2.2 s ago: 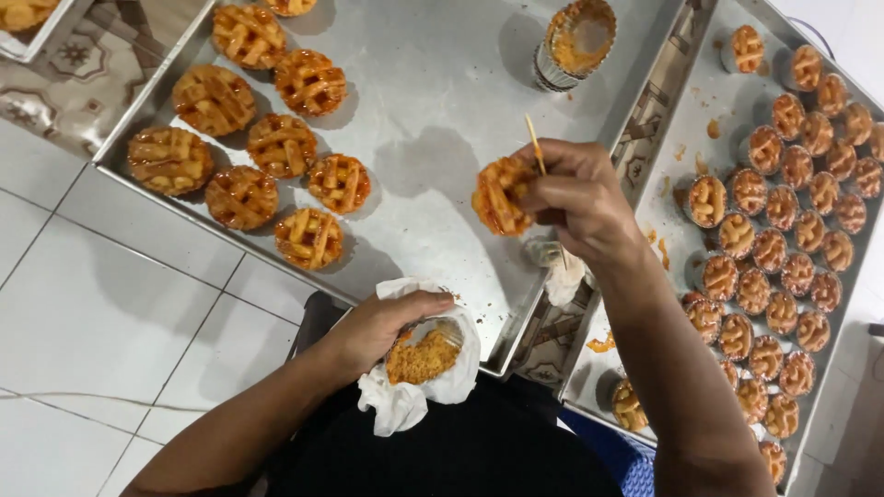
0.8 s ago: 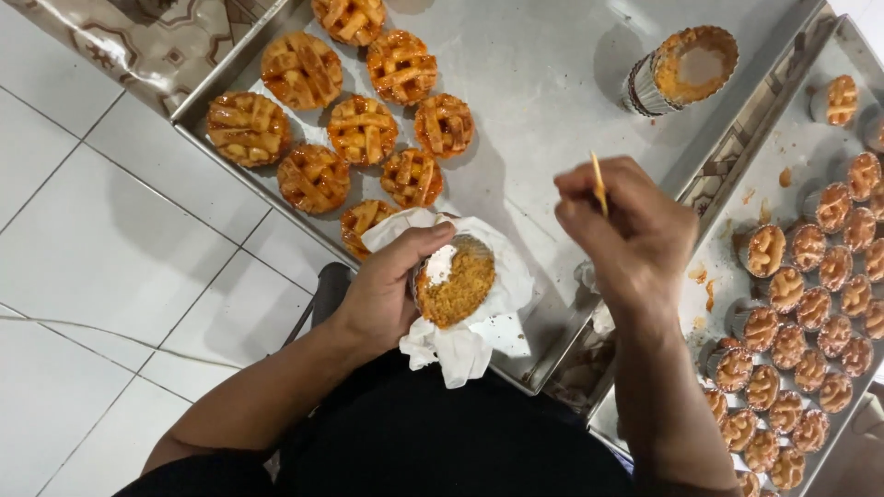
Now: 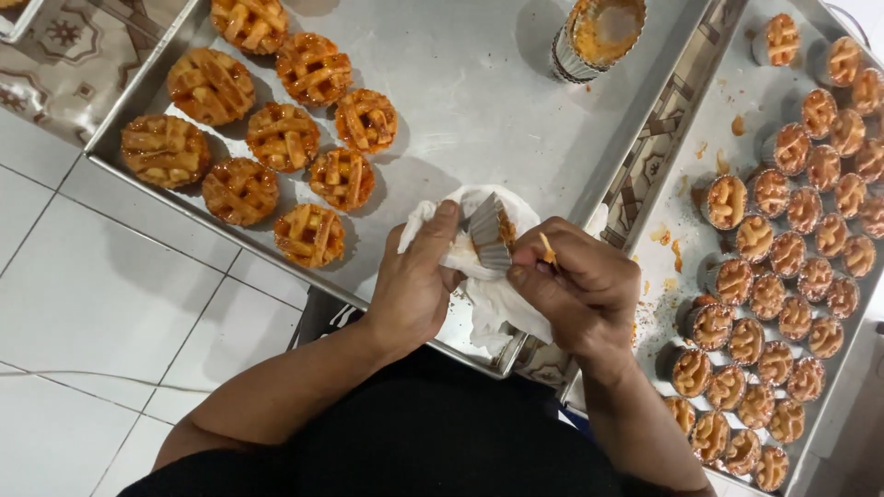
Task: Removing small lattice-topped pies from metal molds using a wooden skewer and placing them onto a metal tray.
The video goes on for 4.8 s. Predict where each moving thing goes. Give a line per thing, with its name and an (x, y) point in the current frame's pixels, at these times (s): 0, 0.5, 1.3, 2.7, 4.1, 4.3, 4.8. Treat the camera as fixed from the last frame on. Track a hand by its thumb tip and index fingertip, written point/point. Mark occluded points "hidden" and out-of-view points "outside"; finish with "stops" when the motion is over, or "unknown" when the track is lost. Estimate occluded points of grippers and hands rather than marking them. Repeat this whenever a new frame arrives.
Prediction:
wooden skewer: (550, 254) (638, 219) (680, 245) (743, 171) hidden (706, 453) (654, 382)
crumpled white tissue: (481, 273) (524, 251) (535, 296) (442, 305) (526, 372) (520, 369) (551, 349)
fluted metal mold with crust residue: (490, 233) (572, 222) (632, 227) (606, 123) stops
small lattice-topped pie: (638, 405) (638, 405) (638, 405) (638, 405) (631, 398) (636, 399) (585, 360)
fluted metal mold: (632, 404) (632, 404) (632, 404) (632, 404) (628, 398) (634, 401) (580, 359)
left hand: (451, 194)/(474, 225) (497, 182)/(513, 208) (532, 239)/(530, 261) (421, 222)/(463, 244) (537, 336)/(552, 337) (532, 321)/(547, 324) (561, 275)/(596, 303)
right hand: (507, 266)/(505, 270) (584, 242)/(589, 230) (651, 255)/(647, 261) (721, 197)/(724, 200) (604, 403)/(647, 379) (613, 405)/(655, 379) (552, 377)/(612, 309)

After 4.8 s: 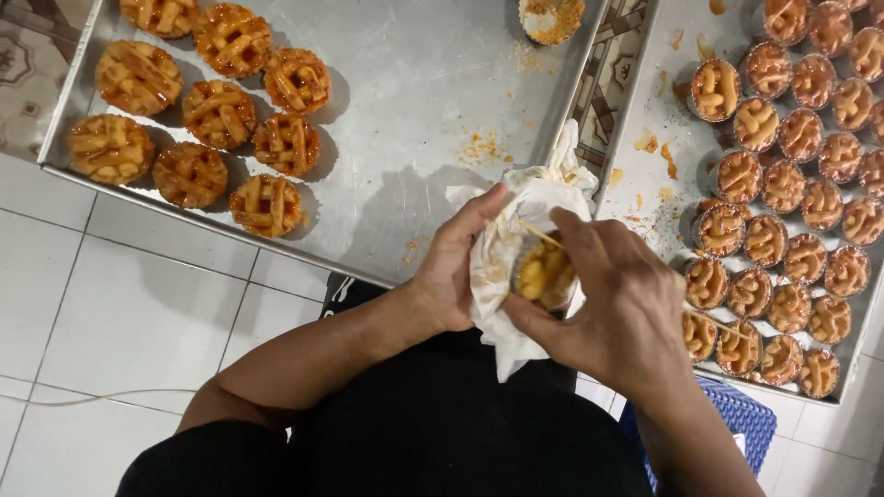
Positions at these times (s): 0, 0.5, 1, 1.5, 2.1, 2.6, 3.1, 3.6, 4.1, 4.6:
wooden skewer: (622, 280) (652, 298) (549, 333) (617, 306) (629, 305) (627, 306) (619, 310) (627, 323) (642, 326) (625, 324)
crumpled white tissue: (511, 269) (490, 273) (492, 250) (484, 272) (482, 290) (489, 293) (492, 300) (502, 297) (495, 300) (499, 304)
small lattice-topped pie: (546, 272) (498, 243) (526, 203) (497, 239) (500, 273) (509, 278) (520, 290) (534, 287) (522, 292) (538, 307)
fluted metal mold: (540, 272) (498, 245) (524, 207) (499, 240) (502, 273) (510, 277) (520, 290) (533, 288) (523, 290) (536, 305)
left hand: (506, 189)/(551, 212) (477, 180)/(493, 181) (454, 163)/(548, 179) (465, 176)/(480, 177) (470, 255)/(467, 218) (476, 261)/(477, 231) (499, 279)/(500, 253) (526, 269)/(515, 273) (466, 271)/(506, 238) (506, 278)/(501, 243)
right hand: (516, 297)/(567, 214) (622, 293)/(615, 276) (485, 350)/(486, 294) (629, 318)/(624, 293) (688, 308)/(643, 325) (641, 313)/(630, 313) (650, 319)/(640, 315) (643, 331)/(645, 331) (669, 328)/(660, 336) (666, 347)/(649, 329)

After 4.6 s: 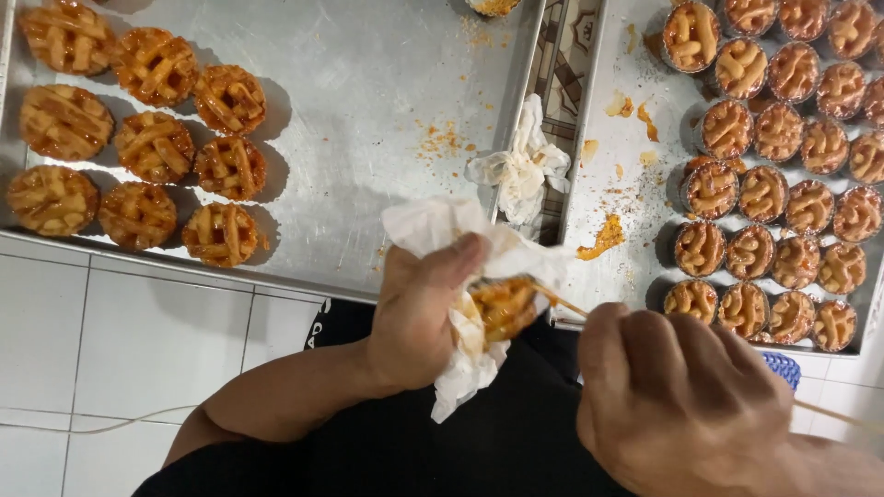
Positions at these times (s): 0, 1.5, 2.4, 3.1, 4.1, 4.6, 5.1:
wooden skewer: (591, 318) (501, 340) (570, 230) outside outside (282, 160) (336, 147)
crumpled white tissue: (467, 304) (382, 246) (422, 195) (334, 258) (330, 261) (284, 234) (271, 176)
small lattice-topped pie: (500, 308) (445, 277) (476, 206) (314, 243) (310, 238) (251, 223) (308, 196)
fluted metal mold: (500, 304) (429, 274) (467, 182) (327, 227) (322, 224) (286, 199) (311, 171)
left hand: (474, 275)/(460, 240) (396, 290)/(417, 192) (365, 146)/(370, 121) (248, 173)/(285, 176) (238, 177)/(282, 152) (198, 190)/(215, 145) (274, 196)/(239, 176)
right hand: (635, 341)/(618, 320) (470, 316)/(502, 209) (543, 286)/(558, 192) outside outside/(9, 57) (270, 212)/(252, 148) (313, 238)/(329, 182)

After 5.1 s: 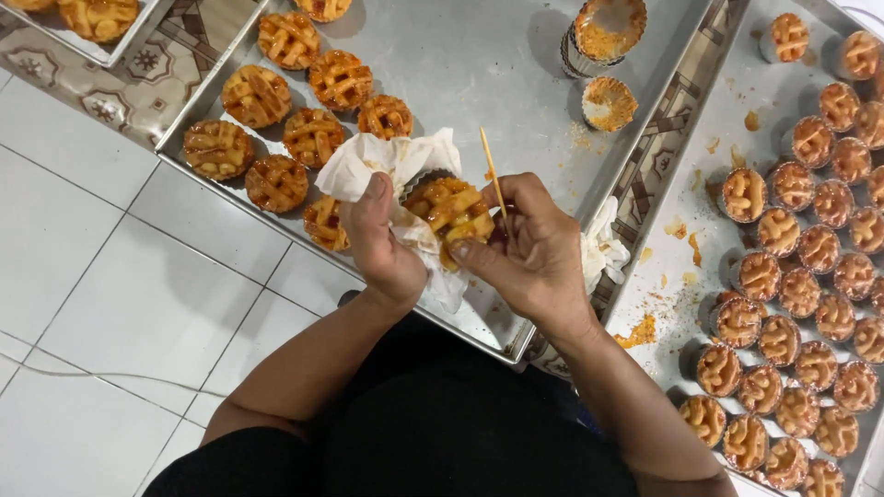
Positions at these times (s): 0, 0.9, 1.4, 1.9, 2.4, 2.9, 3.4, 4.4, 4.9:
wooden skewer: (499, 191) (476, 209) (422, 219) (450, 177) (587, 243) (592, 263) (724, 214) outside (644, 287)
crumpled white tissue: (401, 193) (277, 193) (221, 217) (289, 238) (467, 273) (502, 288) (512, 272) (545, 295) (528, 310)
small lattice-topped pie: (450, 218) (453, 204) (401, 242) (394, 252) stops
fluted metal mold: (432, 200) (298, 203) (227, 212) (296, 214) (484, 245) (544, 281) (647, 207) (619, 138) (607, 109)
left hand: (394, 209)/(379, 185) (200, 166)/(228, 158) (115, 175)/(156, 144) (205, 164)/(246, 147) (450, 194)/(471, 194) (515, 215)/(537, 226) (521, 222)/(524, 225) (555, 264)/(562, 264) (554, 277)/(553, 282)
right hand: (449, 251)/(482, 214) (477, 206)/(448, 194) (408, 246)/(405, 234) (447, 205)/(439, 186) (582, 257)/(581, 234) (589, 270)/(590, 264) (687, 211)/(690, 200) (701, 411)/(745, 410) (639, 308)/(632, 296)

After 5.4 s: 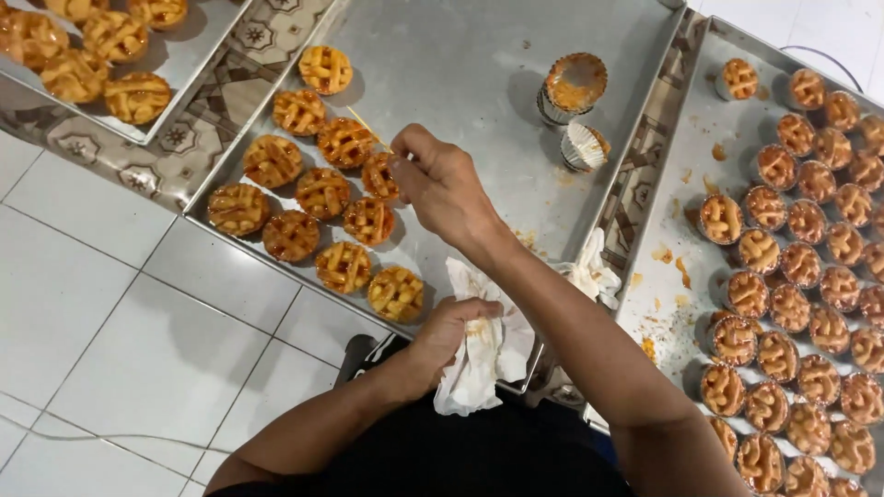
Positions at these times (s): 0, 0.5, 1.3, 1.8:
wooden skewer: (384, 142) (341, 128) outside (758, 484)
crumpled white tissue: (483, 348) (476, 349) (530, 352) (552, 356)
left hand: (496, 303)/(505, 311) (484, 312)/(496, 312) (552, 321)/(556, 329) (569, 324)/(574, 324)
right hand: (402, 163)/(388, 169) (361, 148)/(346, 159) (718, 430)/(759, 431) (678, 430)/(730, 417)

